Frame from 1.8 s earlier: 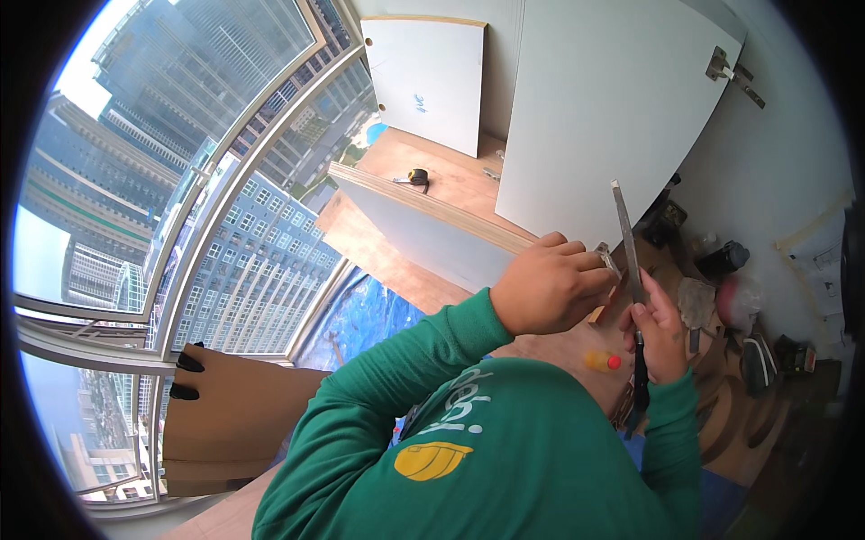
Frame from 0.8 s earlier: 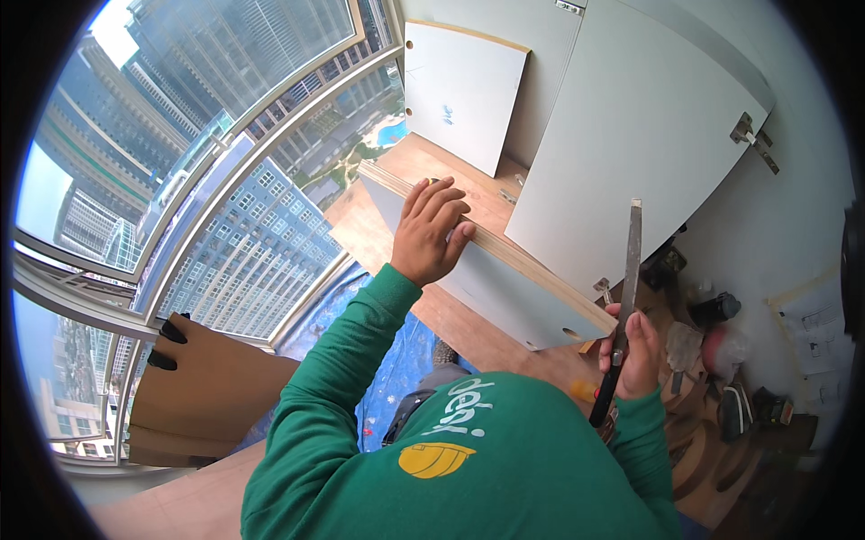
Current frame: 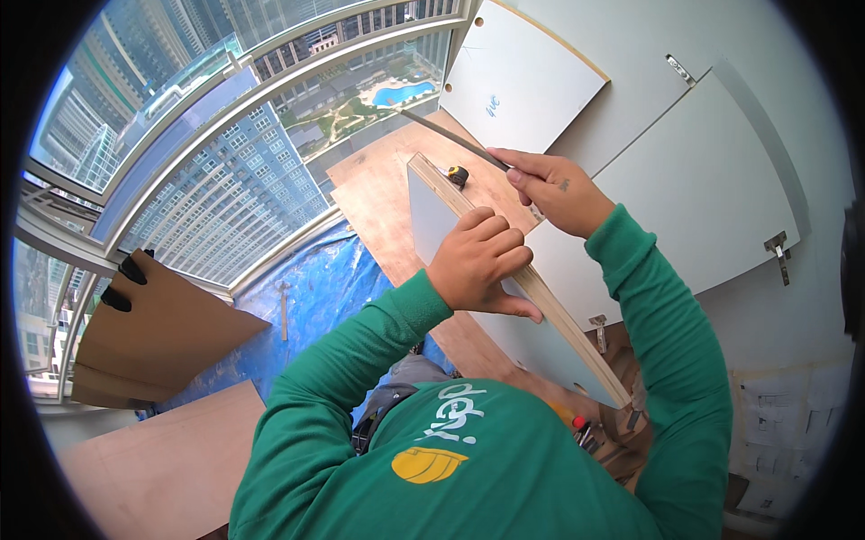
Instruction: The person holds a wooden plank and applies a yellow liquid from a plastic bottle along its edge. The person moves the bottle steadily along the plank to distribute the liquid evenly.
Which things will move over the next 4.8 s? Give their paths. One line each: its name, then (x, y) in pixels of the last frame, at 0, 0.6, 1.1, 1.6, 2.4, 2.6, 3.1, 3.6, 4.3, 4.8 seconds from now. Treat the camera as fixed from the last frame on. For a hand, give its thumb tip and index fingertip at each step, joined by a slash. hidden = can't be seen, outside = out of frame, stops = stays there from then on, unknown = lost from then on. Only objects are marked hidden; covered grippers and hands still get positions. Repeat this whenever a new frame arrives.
white-faced plywood panel: (507, 290) (493, 274) (488, 274) (489, 272) (484, 294) (469, 290) (434, 260) (446, 255) (451, 254) (461, 258)
metal file with black handle: (489, 159) (472, 173) (448, 176) (497, 207) (707, 364) (720, 405) (632, 429) (599, 427) (605, 419) (605, 419)
left hand: (537, 318)/(515, 262) (540, 320)/(515, 268) (537, 321)/(514, 269) (534, 302)/(509, 267) (382, 128)/(406, 149) (395, 128)/(405, 143) (366, 115)/(393, 125) (392, 135)/(383, 127) (400, 136)/(383, 127) (410, 142)/(406, 122)
right hand: (510, 174)/(491, 157) (492, 189)/(471, 172) (472, 196)/(453, 176) (509, 216)/(498, 196) (642, 364)/(629, 355) (641, 399)/(627, 398) (572, 420)/(574, 418) (542, 423)/(552, 416) (554, 431)/(556, 430) (521, 442)/(517, 447)

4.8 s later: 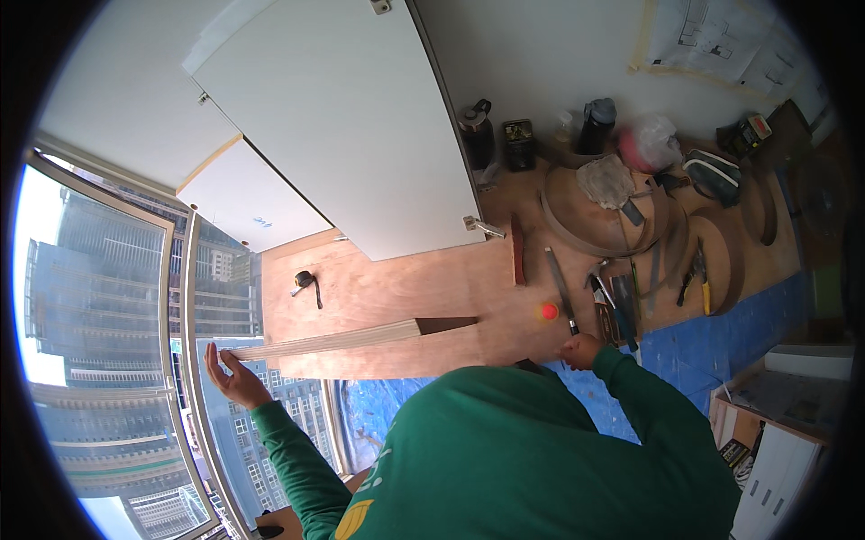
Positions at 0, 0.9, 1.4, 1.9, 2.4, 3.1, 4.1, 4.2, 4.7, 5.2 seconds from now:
white-faced plywood panel: (328, 340) (328, 342) (334, 343) (335, 334) (334, 332) (351, 328) (331, 336) (330, 331) (316, 333) (312, 338)
red-capped plastic bottle of yellow liquid: (545, 312) (545, 312) (545, 312) (545, 312) (545, 312) (545, 312) (562, 294) (561, 300) (448, 349) (440, 362)
left hand: (222, 350)/(211, 343) (425, 426)/(440, 393) unknown
right hand: (561, 356)/(563, 362) (425, 337)/(425, 320) (437, 327)/(432, 317) (439, 322)/(433, 309) (438, 321)/(433, 310) (585, 279)/(591, 279) (582, 315)/(586, 273) (581, 314)/(592, 267) (445, 343)/(504, 294) (453, 354)/(497, 319)

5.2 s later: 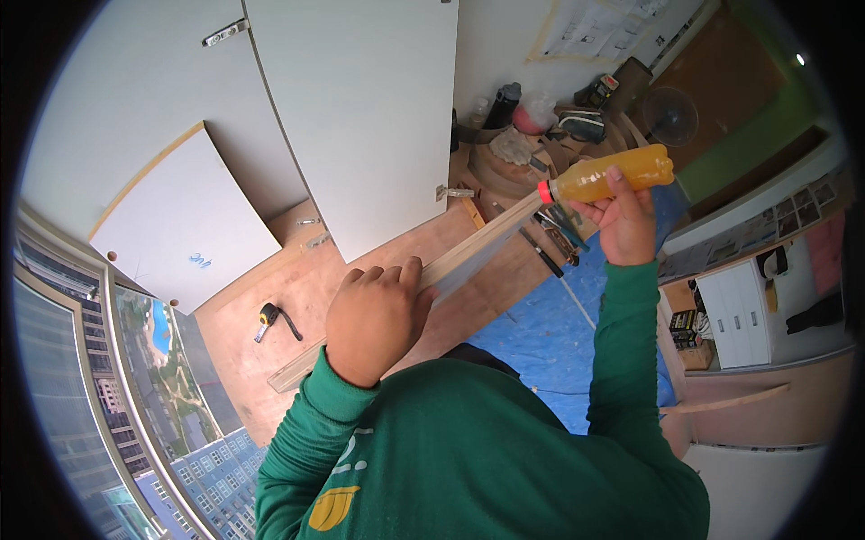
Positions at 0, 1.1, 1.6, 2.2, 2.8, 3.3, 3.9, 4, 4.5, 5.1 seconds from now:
white-faced plywood panel: (430, 279) (418, 281) (418, 281) (416, 279) (414, 277) (416, 276) (413, 269) stops
red-capped plastic bottle of yellow liquid: (611, 174) (601, 178) (603, 180) (600, 178) (593, 182) (592, 175) (586, 171) (583, 171) (601, 165) (583, 166)
right hand: (613, 168)/(604, 161) (597, 173)/(596, 166) (601, 172)/(599, 167) (598, 168)/(596, 165) (571, 178)/(583, 168) (557, 177)/(565, 171) (550, 176)/(557, 170) (546, 178)/(554, 171) (567, 165)/(573, 159) (545, 170)/(552, 165)

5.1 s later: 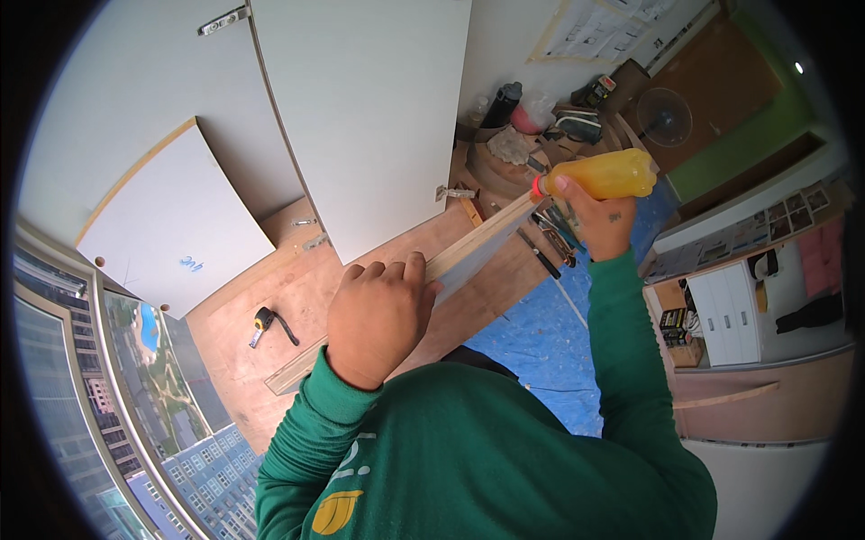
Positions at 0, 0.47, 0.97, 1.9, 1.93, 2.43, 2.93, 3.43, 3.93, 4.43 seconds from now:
right hand: (560, 179)/(566, 174) (554, 179)/(562, 170) (566, 163)/(573, 159) (553, 174)/(561, 169) (555, 170)/(562, 165) (589, 169)/(591, 162) (554, 181)/(561, 172) (559, 172)/(568, 165) stops

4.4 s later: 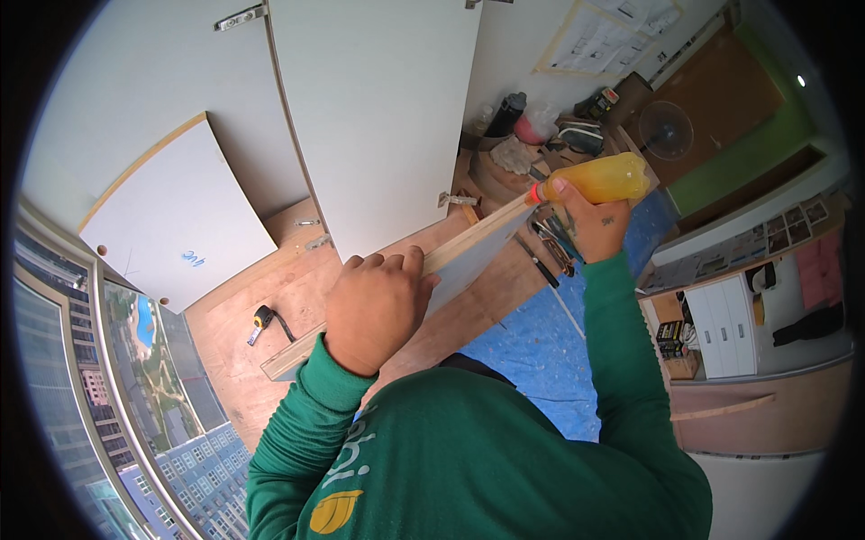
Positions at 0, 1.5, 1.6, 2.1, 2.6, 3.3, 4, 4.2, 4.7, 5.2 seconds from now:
white-faced plywood panel: (424, 273) (418, 289) (418, 289) (418, 290) (419, 289) (428, 282) stops
red-capped plastic bottle of yellow liquid: (593, 182) (592, 198) (593, 198) (587, 206) (585, 207) (588, 198) stops
right hand: (558, 183)/(565, 178) (585, 186)/(582, 183) (581, 189)/(579, 184) (548, 204)/(558, 199) (547, 207)/(559, 198) (547, 201)/(555, 195) (547, 207)/(556, 201) (548, 204)/(559, 198) (590, 185)/(580, 181) (571, 192)/(571, 185)

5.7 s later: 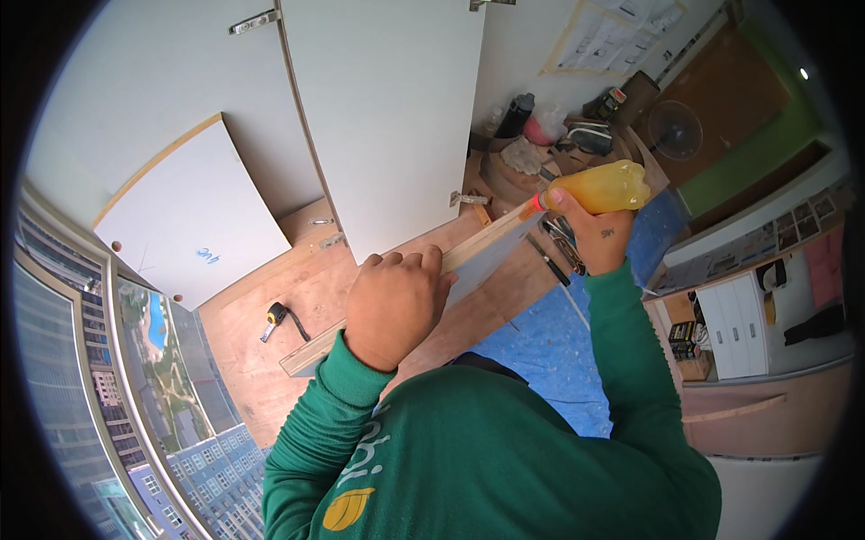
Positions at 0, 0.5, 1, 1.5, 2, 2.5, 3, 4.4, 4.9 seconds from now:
red-capped plastic bottle of yellow liquid: (596, 190) (601, 179) (586, 190) (599, 173) (589, 188) (595, 190) (588, 195) (576, 196) (597, 198)
right hand: (555, 189)/(564, 184) (563, 178)/(570, 175) (545, 194)/(552, 188) (560, 175)/(568, 173) (550, 186)/(558, 183) (557, 192)/(566, 188) (544, 201)/(552, 197) (544, 197)/(548, 188) (598, 193)/(580, 188)

